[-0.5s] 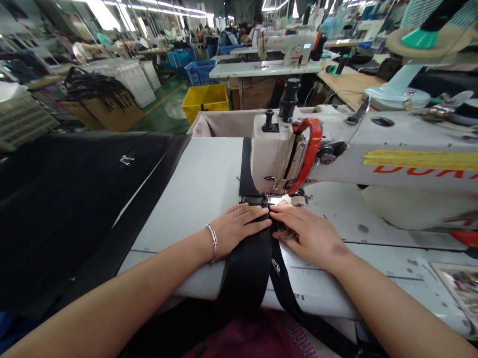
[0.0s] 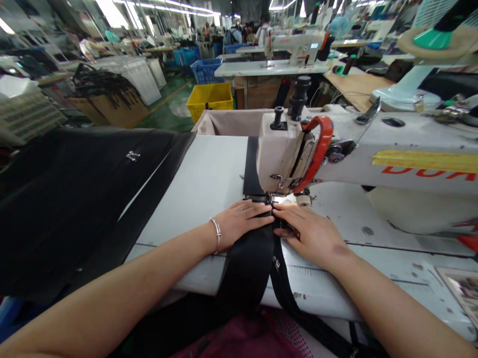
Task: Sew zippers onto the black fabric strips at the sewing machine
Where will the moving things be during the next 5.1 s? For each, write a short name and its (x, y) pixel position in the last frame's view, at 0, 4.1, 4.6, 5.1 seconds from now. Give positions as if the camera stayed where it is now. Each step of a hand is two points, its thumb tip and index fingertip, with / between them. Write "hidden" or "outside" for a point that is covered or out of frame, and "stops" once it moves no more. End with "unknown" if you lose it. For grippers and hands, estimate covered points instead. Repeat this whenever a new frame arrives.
black fabric strip: (249, 266) (250, 318) (249, 310) (253, 301)
black zipper tape with sliders: (283, 283) (281, 318) (279, 320) (279, 301)
metal thread snips: (288, 232) outside outside outside
right hand: (283, 230)/(274, 213) outside/(279, 352) outside outside

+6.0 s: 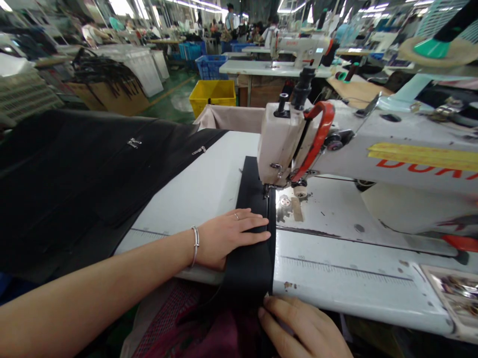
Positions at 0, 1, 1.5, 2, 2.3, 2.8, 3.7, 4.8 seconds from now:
black fabric strip: (249, 261) (249, 247) (245, 255) (239, 266) (248, 247) (248, 250) (249, 262) (257, 203)
black zipper tape with sliders: (272, 261) (272, 246) (271, 243) (271, 239) (269, 238) (270, 238) (270, 236) (273, 211)
black fabric panel with zipper: (148, 189) (148, 189) (155, 192) (130, 210) (142, 204) stops
metal thread snips: hidden hidden hidden (288, 349) (285, 253) hidden hidden (280, 310)
left hand: (238, 265)/(271, 238) (246, 242)/(271, 218) (194, 184)/(200, 170) (151, 256)/(160, 247) (226, 299)/(233, 298) (264, 323)/(265, 355) (240, 290)/(237, 271) (244, 246)/(273, 226)

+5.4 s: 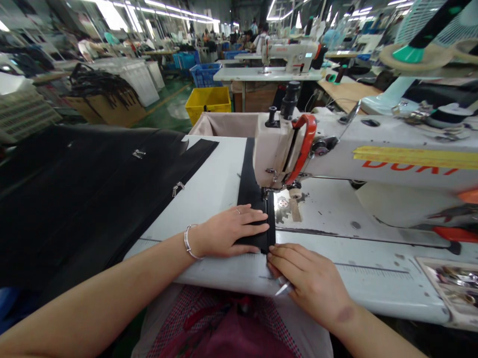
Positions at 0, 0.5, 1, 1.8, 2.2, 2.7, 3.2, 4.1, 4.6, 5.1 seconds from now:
black fabric strip: (249, 183) (249, 169) (247, 160) stops
black fabric panel with zipper: (146, 214) (146, 214) (146, 214) (137, 217) (193, 264) (268, 267) (256, 288) (292, 285) (295, 275) (294, 273)
black fabric strip: hidden hidden hidden hidden hidden (108, 217) (103, 229) (185, 268) (244, 258) (241, 255)
metal thread snips: (283, 286) (280, 248) (276, 217) (289, 244) (226, 300) (259, 275) (273, 258) (277, 238) (283, 235) (283, 235)
left hand: (257, 252)/(272, 229) (257, 243)/(268, 224) (262, 219)/(267, 208) (201, 203)/(203, 187) (228, 224)/(228, 201) (204, 220)/(205, 204) (172, 206)/(170, 192) (198, 237)/(220, 220) (246, 239)/(269, 222) (250, 233)/(268, 219)
right hand: (280, 269)/(268, 261) (277, 241)/(268, 226) (275, 215)/(269, 204) (282, 238)/(275, 224) (231, 287)/(218, 266) (279, 265)/(252, 243) (265, 266)/(266, 230) (273, 236)/(267, 216) (278, 232)/(271, 216) (279, 232)/(270, 216)

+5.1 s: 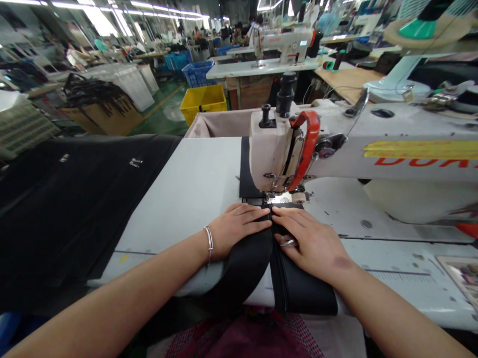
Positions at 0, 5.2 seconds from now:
black fabric strip: (243, 268) (251, 292)
left hand: (253, 239)/(271, 224) (240, 277)/(274, 245)

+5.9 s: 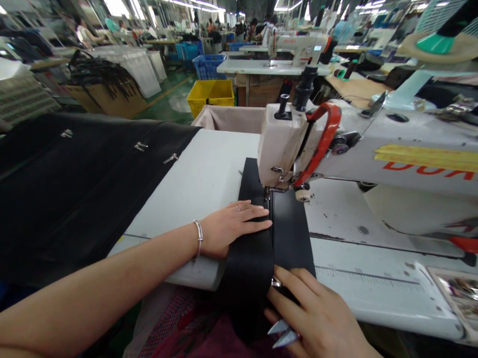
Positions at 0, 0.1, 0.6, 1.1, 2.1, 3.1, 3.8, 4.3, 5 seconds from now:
black fabric panel with zipper: (291, 254) (291, 251) (290, 241) (291, 232) (293, 253) (291, 247) (291, 225) (290, 212) (288, 206)
black fabric strip: (249, 254) (249, 251) (250, 240) (248, 233) (250, 247) (249, 245) (252, 215) (252, 197) (251, 180)
metal thread snips: (283, 333) (283, 332) (282, 320) (281, 308) hidden hidden (286, 296) (285, 290) (282, 260)
left hand: (241, 252)/(273, 225) (240, 253)/(272, 225) (242, 251)/(272, 223) (244, 248)/(271, 218) (246, 254)/(275, 239) (249, 256)/(275, 236) (242, 253)/(274, 229) (241, 253)/(273, 229) (258, 254)/(271, 229)
right hand: (277, 311)/(266, 291) (279, 308)/(267, 292) (281, 298)/(267, 287) (281, 291)/(266, 282) (277, 202)/(286, 204) (282, 189)/(285, 185) (286, 280)/(271, 269) (284, 274)/(271, 264) (287, 252)/(272, 241)

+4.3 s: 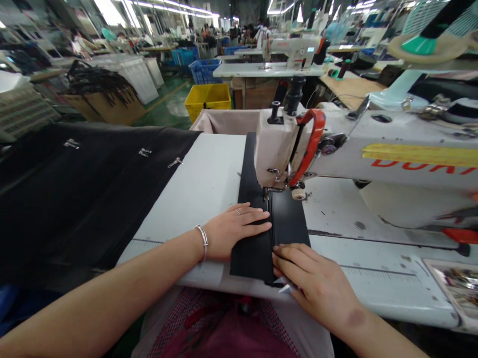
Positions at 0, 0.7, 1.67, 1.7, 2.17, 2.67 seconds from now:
black fabric strip: (251, 197) (250, 181) (249, 164) stops
metal thread snips: (286, 285) (282, 257) (279, 216) (278, 215) (276, 216) (263, 260)
black fabric panel with zipper: (134, 199) (134, 199) (134, 199) (134, 199) (134, 199) (156, 223)
left hand: (242, 252)/(273, 227) (258, 252)/(270, 227) (263, 218)/(268, 204) (263, 218)/(268, 204) (263, 220)/(266, 204) (199, 207)/(196, 190)
right hand: (284, 270)/(272, 261) (287, 250)/(272, 239) (278, 214)/(271, 202) (277, 214)/(271, 202) (277, 213)/(270, 200) (261, 258)/(250, 240)

